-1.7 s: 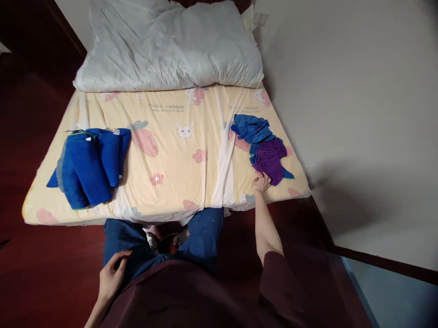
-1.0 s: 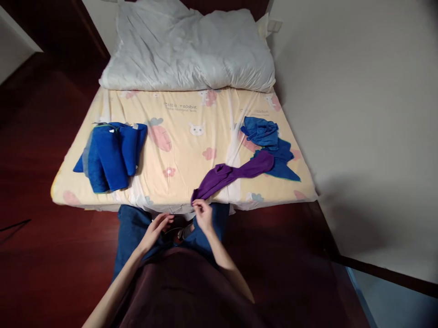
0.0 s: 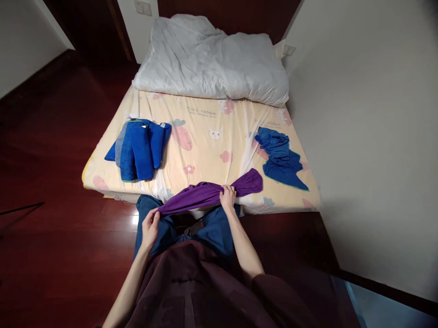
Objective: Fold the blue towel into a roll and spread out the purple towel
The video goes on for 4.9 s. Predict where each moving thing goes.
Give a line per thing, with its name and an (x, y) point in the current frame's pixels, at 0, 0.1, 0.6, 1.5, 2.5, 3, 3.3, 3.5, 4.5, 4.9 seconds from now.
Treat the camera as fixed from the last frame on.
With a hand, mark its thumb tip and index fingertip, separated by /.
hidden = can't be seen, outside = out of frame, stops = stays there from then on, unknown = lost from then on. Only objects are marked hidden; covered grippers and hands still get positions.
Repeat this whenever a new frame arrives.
purple towel: (207, 194) (207, 196) (209, 205) (192, 227) (135, 229) (109, 242) (114, 238) (116, 235) (224, 173) (234, 167)
left hand: (159, 212)/(162, 209) (158, 215)/(161, 213) (188, 220)/(191, 210) (149, 229)/(158, 221) unknown
right hand: (222, 191)/(220, 186) (225, 190)/(222, 187) (194, 218)/(192, 217) (217, 231)/(209, 225) (208, 222)/(204, 221) (197, 232)/(192, 231) (201, 229)/(196, 227) (206, 220)/(200, 219) (331, 161)/(330, 163) (328, 160)/(328, 160)

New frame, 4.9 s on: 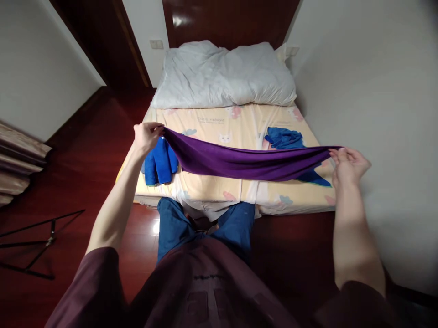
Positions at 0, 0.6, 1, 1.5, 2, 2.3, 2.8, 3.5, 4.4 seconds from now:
purple towel: (243, 163) (246, 164) (242, 182) (250, 137) (232, 167) stops
left hand: (163, 128)/(164, 127) (153, 143)/(154, 142) (168, 143)/(164, 143) (164, 111)/(165, 109) (179, 185)/(182, 183) (177, 189)/(179, 186) (179, 192)/(179, 194) (198, 172)/(193, 165) (199, 172)/(195, 164)
right hand: (341, 149)/(341, 148) (348, 157)/(350, 159) (341, 153)/(344, 154) (358, 138)/(359, 135) (283, 187)/(284, 190) (284, 194)/(287, 195) (286, 198)/(286, 195) (275, 169)/(278, 166) (261, 160)/(265, 155)

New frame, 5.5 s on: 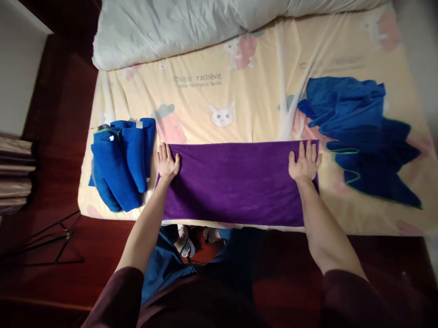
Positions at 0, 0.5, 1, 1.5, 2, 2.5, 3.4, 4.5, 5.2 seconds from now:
left hand: (178, 155)/(166, 144) (253, 169)/(253, 155) (178, 151)/(173, 140) (184, 165)/(178, 152) (185, 160)/(179, 147) (185, 164)/(181, 152) (192, 175)/(189, 161) stops
right hand: (294, 154)/(303, 142) (295, 154)/(303, 142) (295, 153)/(303, 140) (295, 153)/(303, 141) (295, 153)/(304, 141) (295, 153)/(303, 142) (219, 163)/(221, 148) (268, 168)/(276, 154) (306, 205)/(316, 191)

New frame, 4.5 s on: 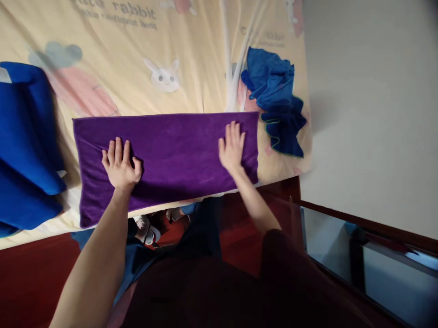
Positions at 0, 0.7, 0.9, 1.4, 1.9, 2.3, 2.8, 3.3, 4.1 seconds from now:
left hand: (140, 159)/(129, 141) (139, 159)/(128, 141) (139, 158)/(128, 140) (119, 212)/(106, 196) (110, 227)/(95, 212) (109, 233)/(94, 219) (110, 236)/(86, 225) (121, 231)/(122, 215) (146, 212)/(150, 206)
right hand: (218, 141)/(224, 126) (247, 169)/(253, 156) (246, 168)/(252, 156) (245, 168)/(250, 157) (256, 179)/(256, 178) (258, 180)/(258, 178) (244, 186)/(249, 175) (235, 194)/(230, 185) (228, 192)/(223, 189)

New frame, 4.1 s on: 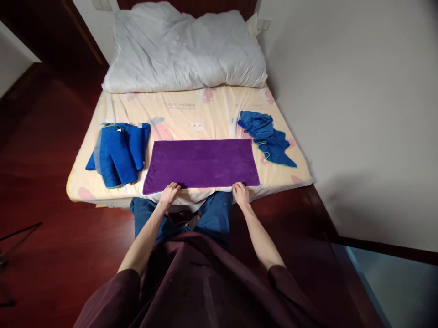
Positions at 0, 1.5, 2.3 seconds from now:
left hand: (178, 190)/(181, 189) (190, 197)/(196, 190) (191, 196)/(196, 192)
right hand: (235, 186)/(231, 186) (205, 189)/(206, 188) (205, 185)/(205, 186)

